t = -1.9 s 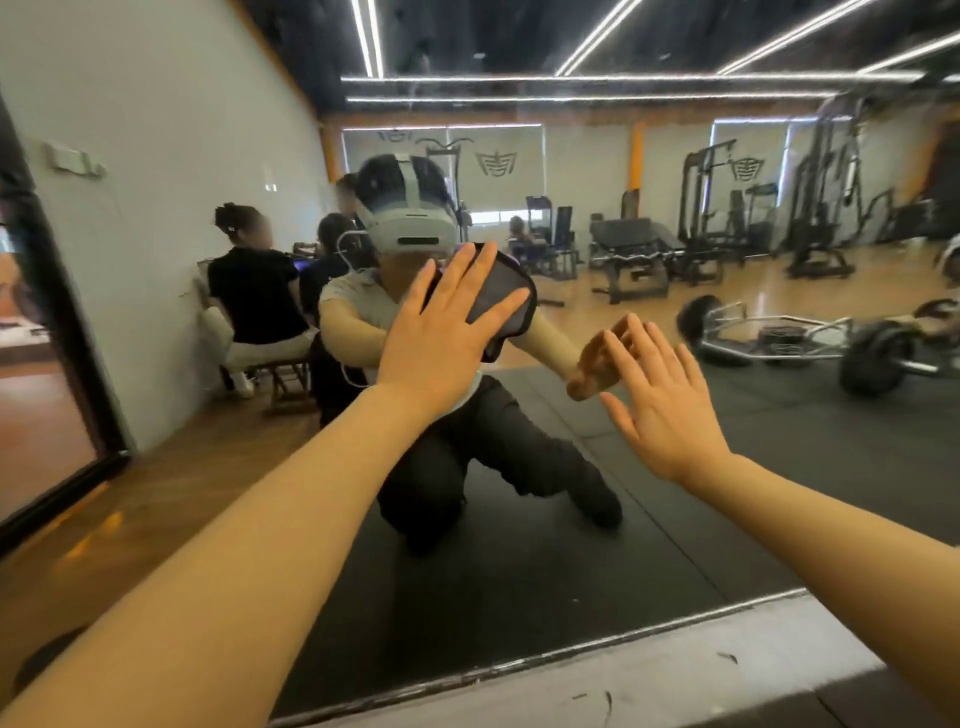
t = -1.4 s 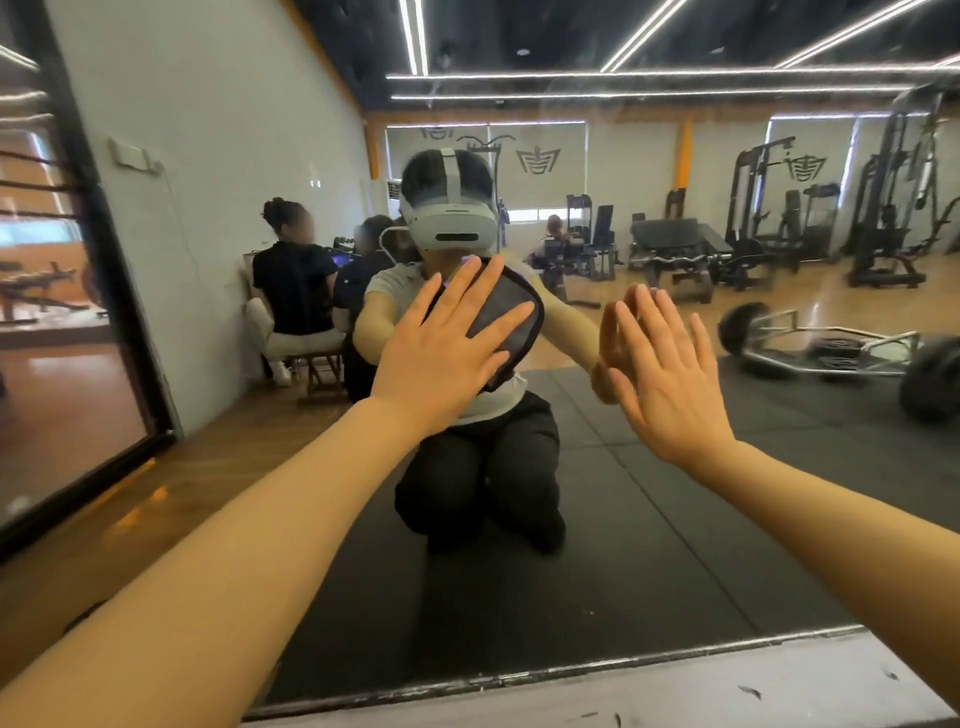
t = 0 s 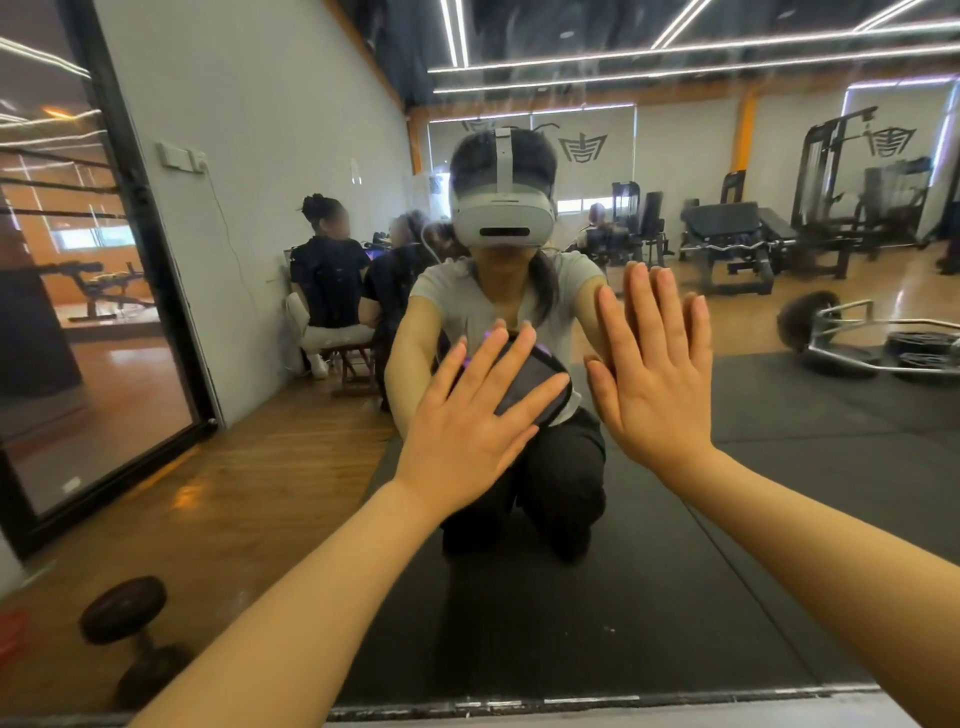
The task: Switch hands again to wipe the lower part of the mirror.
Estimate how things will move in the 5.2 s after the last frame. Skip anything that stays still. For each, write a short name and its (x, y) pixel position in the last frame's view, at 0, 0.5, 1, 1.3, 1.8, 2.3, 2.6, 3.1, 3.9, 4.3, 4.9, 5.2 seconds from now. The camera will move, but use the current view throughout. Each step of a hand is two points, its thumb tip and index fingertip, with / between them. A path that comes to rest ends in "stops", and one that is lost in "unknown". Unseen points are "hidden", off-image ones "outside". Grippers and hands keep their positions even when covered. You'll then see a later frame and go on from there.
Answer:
gray and purple cleaning cloth: (513, 390) (479, 387) (432, 347) (442, 439) (375, 312) (378, 448) (332, 282) (344, 473) (231, 407) (237, 461) (169, 418) (195, 501)
left hand: (528, 413)/(555, 357) (480, 418)/(519, 366) (451, 366)/(463, 300) (450, 472)/(481, 416) (404, 327)/(387, 254) (402, 456)/(390, 391) (349, 290)/(321, 217) (381, 487)/(330, 430) (275, 416)/(218, 358) (275, 460)/(220, 411) (202, 406)/(132, 372) (230, 481)/(154, 467)
right hand: (590, 347)/(611, 279) (592, 348)/(610, 280) (591, 349)/(611, 279) (591, 348)/(609, 279) (591, 346)/(610, 279) (591, 346)/(611, 278) (591, 346)/(610, 278) (573, 356)/(602, 283) (341, 410)/(347, 339) (338, 411)/(342, 339) stops

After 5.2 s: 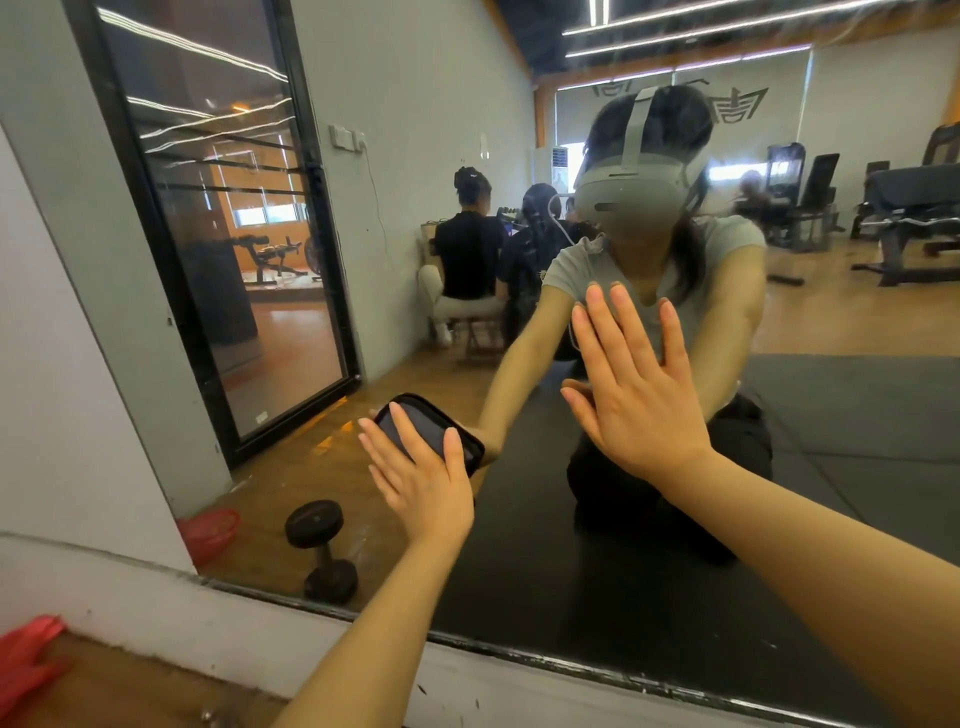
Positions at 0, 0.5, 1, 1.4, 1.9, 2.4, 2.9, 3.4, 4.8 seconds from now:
gray and purple cleaning cloth: (425, 440) (354, 305) (391, 438) (414, 425) (367, 418) (249, 390) (262, 217) (291, 258) (300, 355)
left hand: (454, 425)/(391, 405) (369, 288)/(310, 267) (390, 421)/(343, 416) (400, 408)/(352, 400) (374, 402)/(312, 365) (264, 385)/(220, 343) (274, 236)/(268, 184) (313, 286)/(298, 214) (330, 364)/(289, 306)
right hand: (566, 372)/(584, 297) (569, 370)/(586, 297) (561, 382)/(585, 298) (565, 393)/(584, 304) (602, 457)/(603, 362) (424, 425)/(427, 337) (359, 321)/(373, 241) (365, 323)/(379, 255) (369, 316)/(378, 251)

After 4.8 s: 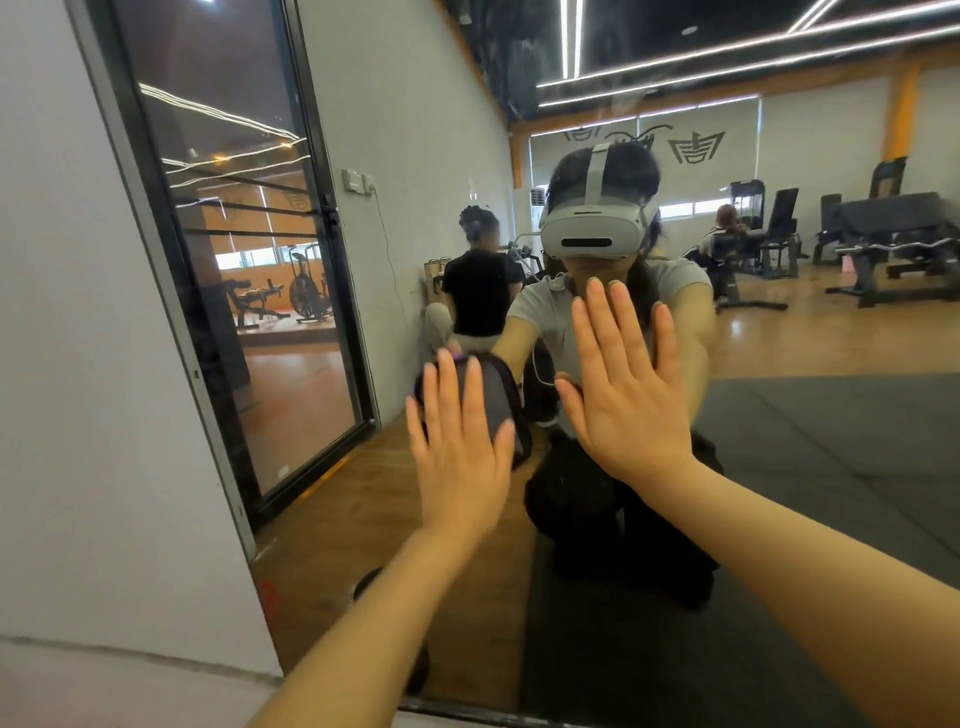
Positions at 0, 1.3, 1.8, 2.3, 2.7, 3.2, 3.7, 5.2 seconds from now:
gray and purple cleaning cloth: (473, 411) (393, 363) (405, 466) (334, 320) (330, 355) (333, 435) (267, 337) (262, 438)
left hand: (504, 420)/(462, 357) (419, 352)/(366, 317) (429, 447)/(369, 431) (362, 309)/(305, 276) (351, 345)/(303, 313) (346, 418)/(296, 398) (274, 322)/(224, 300) (263, 416)/(222, 398)
right hand: (561, 364)/(586, 291) (563, 365)/(587, 292) (560, 364)/(584, 293) (482, 396)/(458, 330) (418, 403)/(408, 330) stops

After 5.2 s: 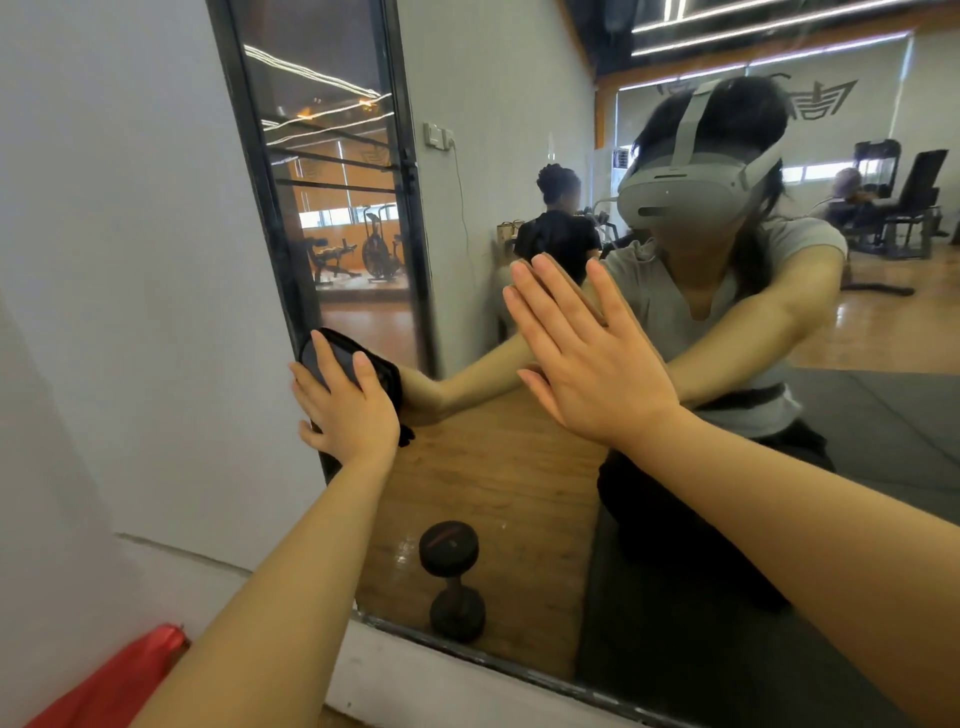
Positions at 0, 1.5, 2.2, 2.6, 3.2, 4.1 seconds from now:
gray and purple cleaning cloth: (351, 381) (394, 590) (409, 525) (416, 590) (431, 504) (442, 551)
left hand: (354, 359)/(315, 338) (397, 567)/(362, 557) (427, 519)/(392, 492) (423, 575)/(390, 554) (456, 504)/(428, 467) (465, 542)/(431, 510)
right hand: (518, 360)/(513, 277) (531, 518)/(530, 449) stops

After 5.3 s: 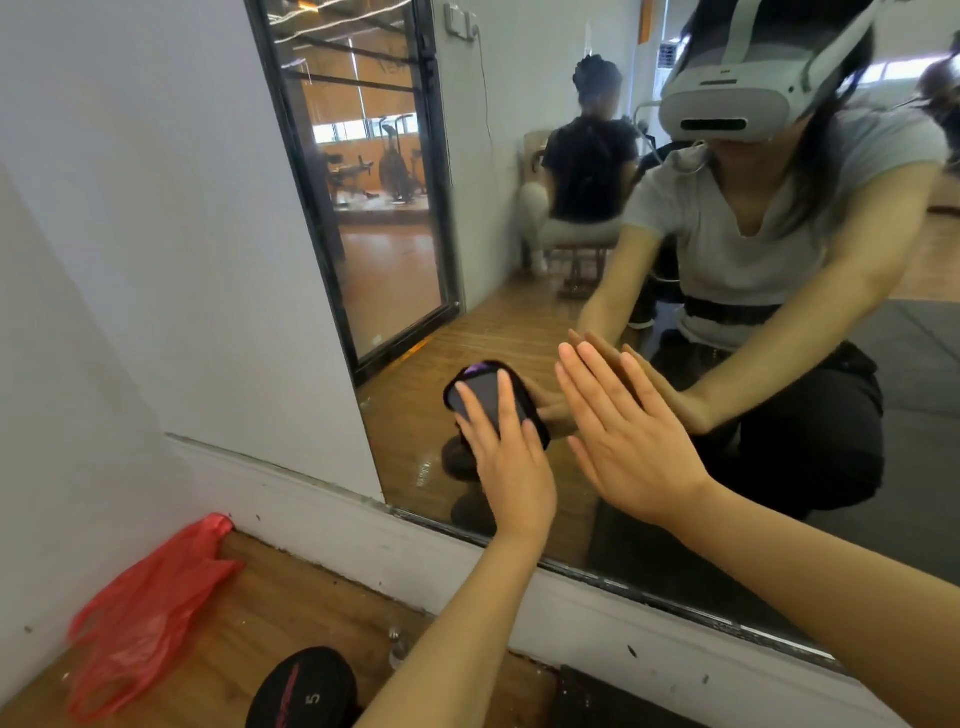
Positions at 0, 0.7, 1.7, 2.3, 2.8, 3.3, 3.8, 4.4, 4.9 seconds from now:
gray and purple cleaning cloth: (494, 408) (519, 459) (541, 465) (538, 461) (532, 471) (531, 462) (517, 466) (546, 443) (572, 460)
left hand: (528, 418)/(499, 368) (555, 468)/(522, 425) (566, 465)/(537, 428) (557, 466)/(535, 423) (550, 480)/(531, 433) (551, 471)/(531, 423) (549, 462)/(513, 433) (581, 428)/(538, 395) (613, 452)/(563, 421)
right hand: (565, 424)/(559, 354) (629, 444)/(631, 366) (625, 448)/(632, 366) (621, 451)/(633, 366) (619, 453)/(633, 365) (617, 456)/(631, 368) (616, 454)/(632, 367) (635, 446)/(632, 371) (730, 469)/(729, 393)

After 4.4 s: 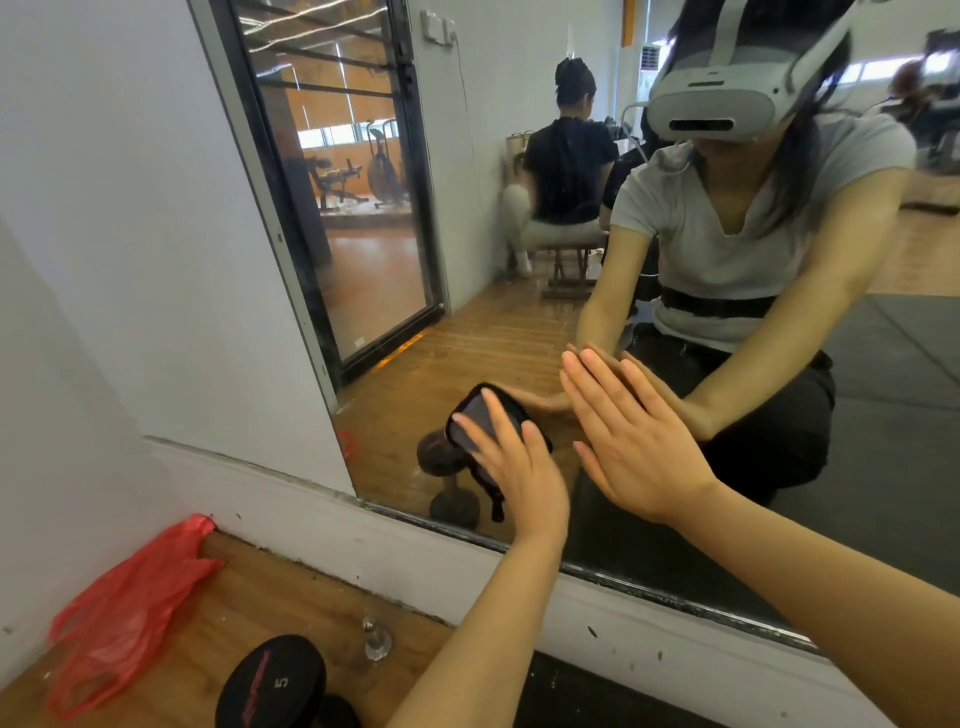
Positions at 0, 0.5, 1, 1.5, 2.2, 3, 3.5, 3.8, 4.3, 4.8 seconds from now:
gray and purple cleaning cloth: (494, 431) (518, 446) (522, 519) (570, 428) (568, 505) (636, 447) (637, 446) (643, 411) (650, 409) (656, 406)
left hand: (525, 416)/(486, 386) (555, 438)/(510, 410) (535, 490)/(490, 482) (611, 408)/(562, 375) (610, 504)/(571, 470) (691, 473)/(669, 417) (692, 503)/(684, 433) (678, 472)/(688, 407) (609, 429)/(698, 398) (662, 452)/(703, 400)
right hand: (570, 430)/(565, 361) (657, 449)/(652, 379) (652, 452)/(653, 382) (669, 446)/(653, 384) (745, 431)/(760, 358) (748, 426)/(762, 356) (751, 431)/(760, 356) (798, 445)/(807, 365) (810, 448)/(818, 371) (803, 444)/(821, 371)

